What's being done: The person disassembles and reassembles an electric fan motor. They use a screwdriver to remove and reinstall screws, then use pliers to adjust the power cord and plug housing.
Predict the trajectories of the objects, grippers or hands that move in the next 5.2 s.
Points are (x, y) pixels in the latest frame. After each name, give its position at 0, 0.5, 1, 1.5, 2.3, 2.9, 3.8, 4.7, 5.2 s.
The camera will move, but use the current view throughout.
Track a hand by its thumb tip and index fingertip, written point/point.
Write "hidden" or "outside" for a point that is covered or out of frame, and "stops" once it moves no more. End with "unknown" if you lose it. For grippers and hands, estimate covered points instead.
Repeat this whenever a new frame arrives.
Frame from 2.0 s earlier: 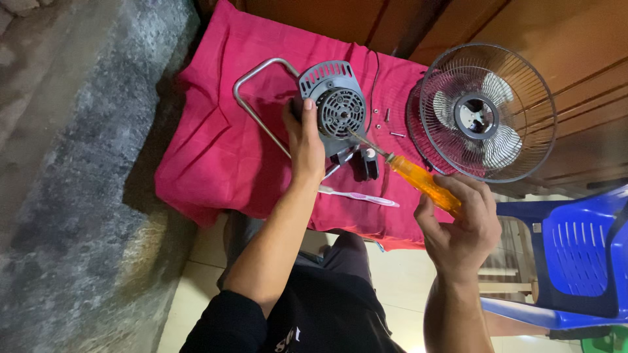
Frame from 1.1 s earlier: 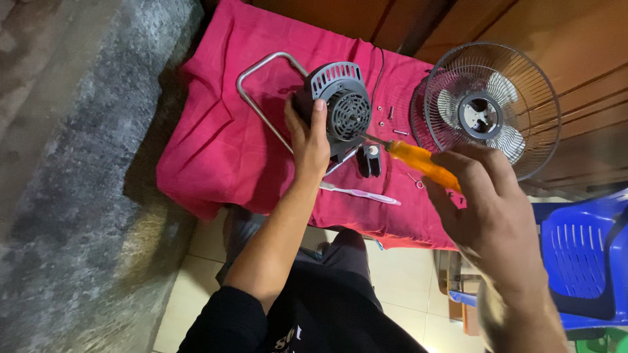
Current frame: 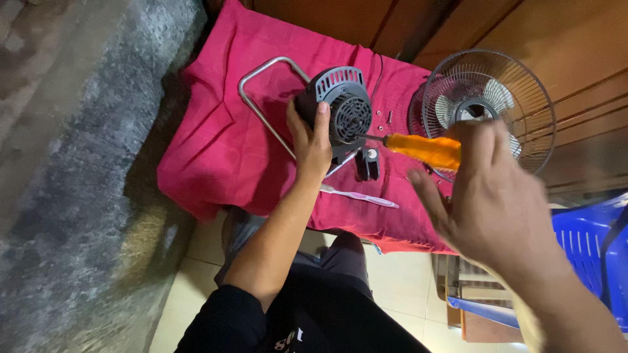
dark gray fan motor with metal stand: (338, 112) (338, 111) (338, 115) (333, 103) (351, 116) (351, 112) (347, 109) stops
orange-handled screwdriver: (418, 148) (416, 160) (425, 157) (427, 165) (406, 150) (398, 158) (411, 157) stops
left hand: (322, 107)/(294, 98) (322, 108)/(297, 95) (330, 111)/(293, 94) (335, 105)/(283, 84) (324, 113)/(322, 100) (323, 108)/(319, 95) (325, 105)/(313, 91) (322, 106)/(311, 92) (326, 106)/(305, 94)
right hand: (415, 169)/(467, 133) (430, 179)/(465, 152) (427, 174)/(474, 136) (447, 181)/(472, 164) (410, 174)/(444, 161) (407, 181)/(451, 160) (417, 186)/(456, 160) (421, 182)/(459, 169) (406, 188)/(445, 136)

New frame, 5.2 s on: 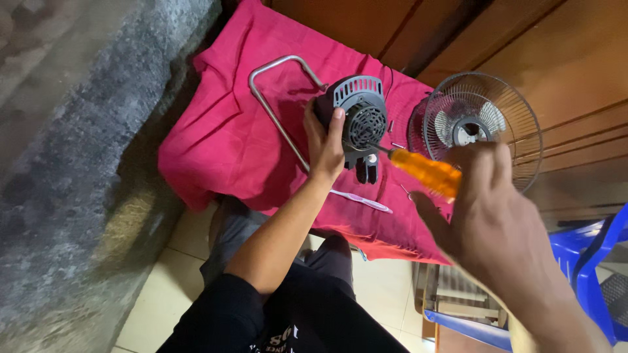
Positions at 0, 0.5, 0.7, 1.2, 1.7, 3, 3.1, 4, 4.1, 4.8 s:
dark gray fan motor with metal stand: (354, 119) (353, 117) (353, 118) (352, 114) (347, 116) (360, 105) (357, 104) (326, 108) (326, 109) (329, 114)
orange-handled screwdriver: (420, 169) (414, 175) (421, 174) (424, 166) (418, 174) (433, 207) (433, 224) (402, 219) stops
left hand: (338, 111)/(316, 97) (337, 111)/(318, 95) (337, 111)/(316, 94) (336, 111)/(313, 94) (333, 111)/(311, 94) (366, 114)/(319, 79) (358, 108)/(318, 77) (298, 98)/(316, 87) (299, 100)/(315, 89) (301, 105)/(316, 94)
right hand: (415, 196)/(458, 150) (418, 203)/(453, 181) (428, 202)/(458, 164) (440, 191)/(473, 183) (425, 205)/(446, 169) (429, 215)/(446, 199) (427, 230)/(441, 220) (423, 231)/(431, 227) (450, 230)/(453, 230) (443, 230)/(446, 228)

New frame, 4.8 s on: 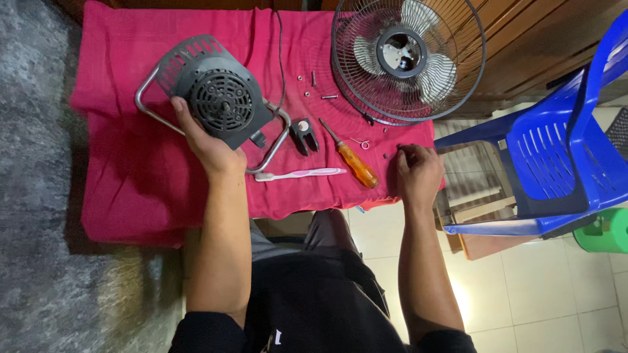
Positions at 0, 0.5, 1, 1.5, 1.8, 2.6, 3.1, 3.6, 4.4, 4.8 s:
dark gray fan motor with metal stand: (218, 96) (219, 99) (233, 99) (227, 99) (228, 98) (225, 104) (230, 105) (226, 106) (225, 104) (220, 103)
small black screw: (399, 147) (389, 151) (243, 131) (239, 127) (245, 124) hidden hidden hidden (277, 140) (223, 129)
left hand: (173, 106)/(194, 80) (179, 110)/(181, 89) (211, 108)/(183, 92) (218, 107)/(174, 92) (217, 108)/(175, 94) (198, 114)/(173, 101) (192, 113)/(187, 92) (190, 116)/(184, 97) (196, 112)/(176, 101) (204, 112)/(169, 102)
right hand: (401, 152)/(403, 149) (393, 154)/(394, 149) (253, 139)/(250, 124) (248, 133)/(245, 119) (249, 130)/(250, 119) (400, 141)/(404, 137) (409, 163)/(413, 159) (400, 149)/(403, 146) (289, 143)/(290, 135) (232, 134)/(226, 122)

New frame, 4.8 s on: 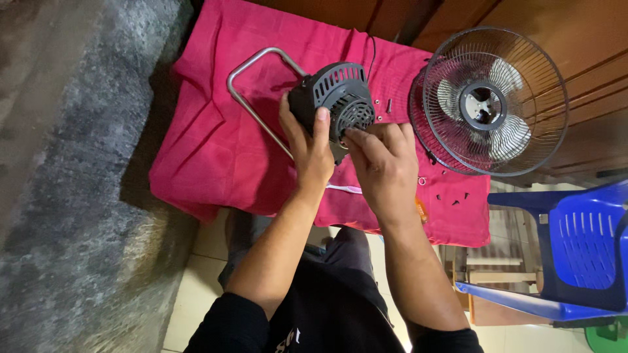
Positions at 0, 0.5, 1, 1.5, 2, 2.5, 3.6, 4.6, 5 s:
orange-handled screwdriver: (420, 208) (420, 208) (420, 208) (420, 208) (420, 208) (420, 208) (420, 208) (412, 185) (425, 196)
left hand: (322, 112)/(288, 93) (321, 114)/(289, 93) (326, 110)/(290, 92) (324, 110)/(292, 94) (317, 110)/(295, 100) (323, 111)/(294, 100) (317, 112)/(296, 103) (320, 109)/(300, 103) (323, 108)/(296, 100)
right hand: (349, 141)/(353, 130) (353, 147)/(354, 129) (354, 138)/(360, 129) (355, 138)/(362, 130) (348, 137)/(355, 130) (350, 135)/(356, 129) (347, 137)/(355, 131) (414, 193)/(426, 190) (421, 203)/(440, 186)

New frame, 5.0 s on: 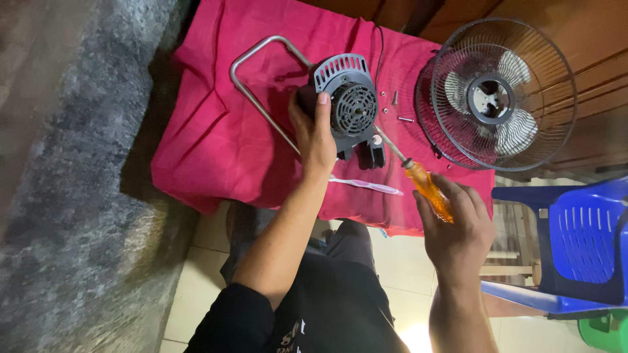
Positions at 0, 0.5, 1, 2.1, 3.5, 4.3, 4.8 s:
orange-handled screwdriver: (425, 186) (415, 176) (410, 175) (410, 143) (436, 164) (430, 164) (416, 168)
left hand: (323, 97)/(295, 89) (326, 100)/(298, 90) (324, 100)/(298, 91) (329, 101)/(297, 88) (335, 96)/(291, 77) (334, 95)/(290, 77) (324, 89)/(288, 75)
right hand: (421, 194)/(440, 177) (413, 185)/(426, 165) (406, 185)/(421, 161) (416, 166)/(425, 140) (448, 182)/(488, 158) (449, 180)/(472, 153) (430, 193)/(455, 156)

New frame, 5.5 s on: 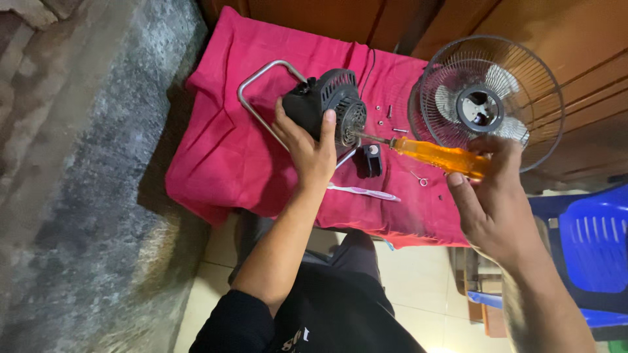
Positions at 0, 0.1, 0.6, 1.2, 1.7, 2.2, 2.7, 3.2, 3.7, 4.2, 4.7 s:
dark gray fan motor with metal stand: (328, 112) (330, 111) (341, 112) (345, 101) (338, 92) (338, 92) (341, 92) (339, 95) (342, 98) (339, 102) (333, 101)
orange-handled screwdriver: (433, 155) (433, 160) (419, 211) (441, 190) (433, 169) (433, 176) (440, 163) (430, 174) (414, 177) (413, 170) (418, 162)
left hand: (333, 114)/(281, 98) (335, 116)/(282, 97) (336, 135)/(287, 95) (339, 114)/(290, 80) (330, 98)/(280, 69) (332, 96)/(287, 64) (338, 96)/(284, 64) (335, 95)/(290, 67) (334, 95)/(295, 73) (335, 99)/(291, 76) (334, 101)/(284, 75)
right hand: (450, 171)/(473, 150) (456, 173)/(477, 152) (437, 236)/(458, 214) (456, 216)/(493, 193) (460, 188)/(484, 171) (454, 201)/(484, 171) (478, 176)/(484, 167) (442, 195)/(471, 164) (418, 212)/(442, 185) (423, 205)/(426, 181) (427, 178)/(431, 160)

